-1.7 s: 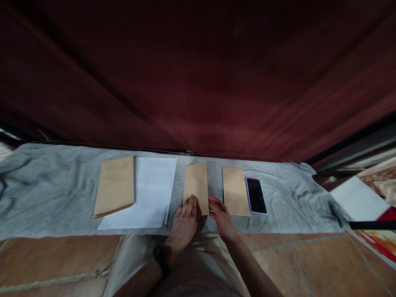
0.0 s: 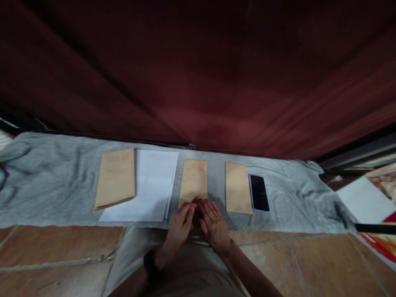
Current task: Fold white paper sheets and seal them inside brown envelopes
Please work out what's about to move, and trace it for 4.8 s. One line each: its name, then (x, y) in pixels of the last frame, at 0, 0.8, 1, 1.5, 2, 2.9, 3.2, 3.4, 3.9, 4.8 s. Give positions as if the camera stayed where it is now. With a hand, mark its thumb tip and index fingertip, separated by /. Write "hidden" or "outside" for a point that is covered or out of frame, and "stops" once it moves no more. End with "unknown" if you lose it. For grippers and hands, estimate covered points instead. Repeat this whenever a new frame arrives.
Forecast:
left hand: (196, 208)/(199, 206) (210, 187)/(208, 172) (208, 178)/(204, 165) (196, 205)/(198, 189) (199, 223)/(200, 204) (191, 207)/(192, 191) (202, 192)/(199, 177) (205, 187)/(200, 172) (197, 188)/(192, 174) (193, 215)/(190, 197)
right hand: (202, 221)/(198, 205) (202, 224)/(197, 210) (201, 223)/(196, 208) (203, 222)/(197, 208) (198, 186)/(198, 175) (199, 227)/(198, 209) (198, 225)/(198, 209) (199, 224)/(198, 208) (200, 224)/(198, 207) (196, 227)/(195, 210)

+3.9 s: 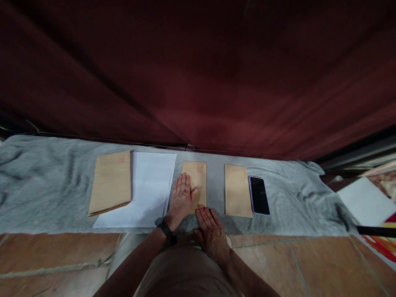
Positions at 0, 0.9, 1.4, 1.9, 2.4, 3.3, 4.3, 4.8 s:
brown envelope: (194, 186) (194, 186) (193, 186) (195, 185) (203, 179) (201, 186) stops
left hand: (196, 191)/(190, 177) (191, 220)/(188, 201) (182, 210)/(178, 198) (191, 213)/(187, 213) (201, 216)/(199, 208) (195, 212)/(193, 207) (198, 217)/(207, 209) (193, 219)/(205, 210)
right hand: (199, 229)/(197, 212) (195, 233)/(193, 215) (194, 231)/(193, 214) (195, 224)/(193, 208) (213, 207)/(207, 199) unknown

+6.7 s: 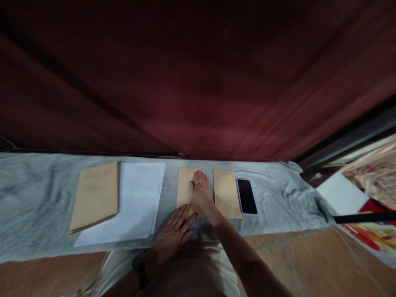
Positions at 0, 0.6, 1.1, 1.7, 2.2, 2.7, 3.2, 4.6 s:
left hand: (191, 231)/(196, 215) (191, 231)/(197, 215) (191, 205)/(194, 198) (201, 187)/(202, 176) (188, 223)/(196, 209) (185, 238)/(191, 220) (183, 241)/(188, 220) (186, 211)/(184, 212)
right hand: (192, 184)/(196, 174) (190, 183)/(195, 173) (194, 216)/(194, 201) (194, 229)/(190, 214) (197, 232)/(193, 216) (198, 236)/(196, 218) (203, 234)/(200, 217) (201, 218)/(198, 207)

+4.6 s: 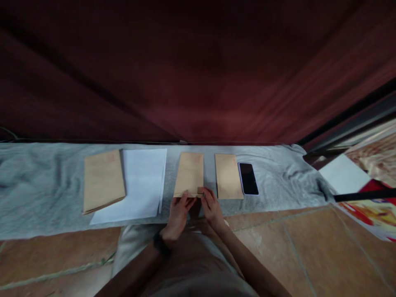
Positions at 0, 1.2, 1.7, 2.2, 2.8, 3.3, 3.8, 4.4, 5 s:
left hand: (189, 192)/(187, 194) (193, 218)/(192, 198) (190, 216)/(191, 197) (197, 196)/(199, 182) (205, 170)/(205, 159) (202, 178)/(204, 166) (187, 205)/(194, 193) (184, 193)/(178, 186) (187, 195)/(184, 190)
right hand: (204, 198)/(200, 189) (199, 211)/(197, 196) (194, 210)/(194, 195) (198, 210)/(197, 195) (200, 209)/(198, 194) (200, 209)/(198, 194) (199, 208)/(197, 195) (196, 208)/(196, 194) (196, 205)/(194, 191)

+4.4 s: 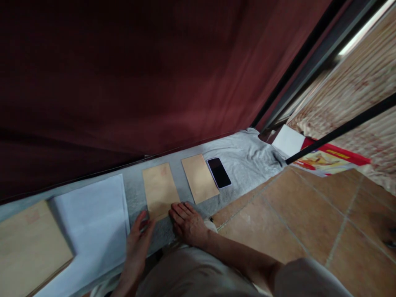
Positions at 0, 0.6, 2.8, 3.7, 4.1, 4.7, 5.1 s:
left hand: (153, 218)/(147, 212) (156, 219)/(153, 214) (169, 227)/(175, 215) (171, 225)/(175, 221) (165, 229)/(172, 219) (175, 235)/(174, 220) (174, 235)/(174, 218)

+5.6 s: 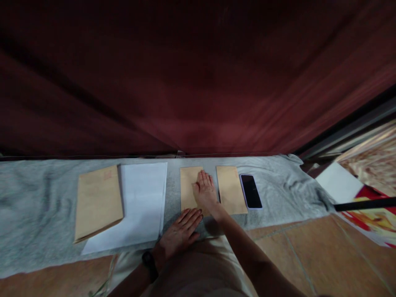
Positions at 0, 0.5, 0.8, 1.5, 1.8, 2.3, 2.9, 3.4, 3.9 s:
left hand: (199, 234)/(204, 218) (199, 234)/(203, 221) (196, 232)/(202, 222) (192, 231)/(198, 220) (198, 213)/(200, 200) (204, 190)/(200, 176) (201, 207)/(204, 194) (202, 235)/(202, 211) (198, 245)/(201, 218)
right hand: (196, 185)/(199, 173) (201, 207)/(201, 194) (203, 222)/(199, 208) (202, 237)/(200, 218) stops

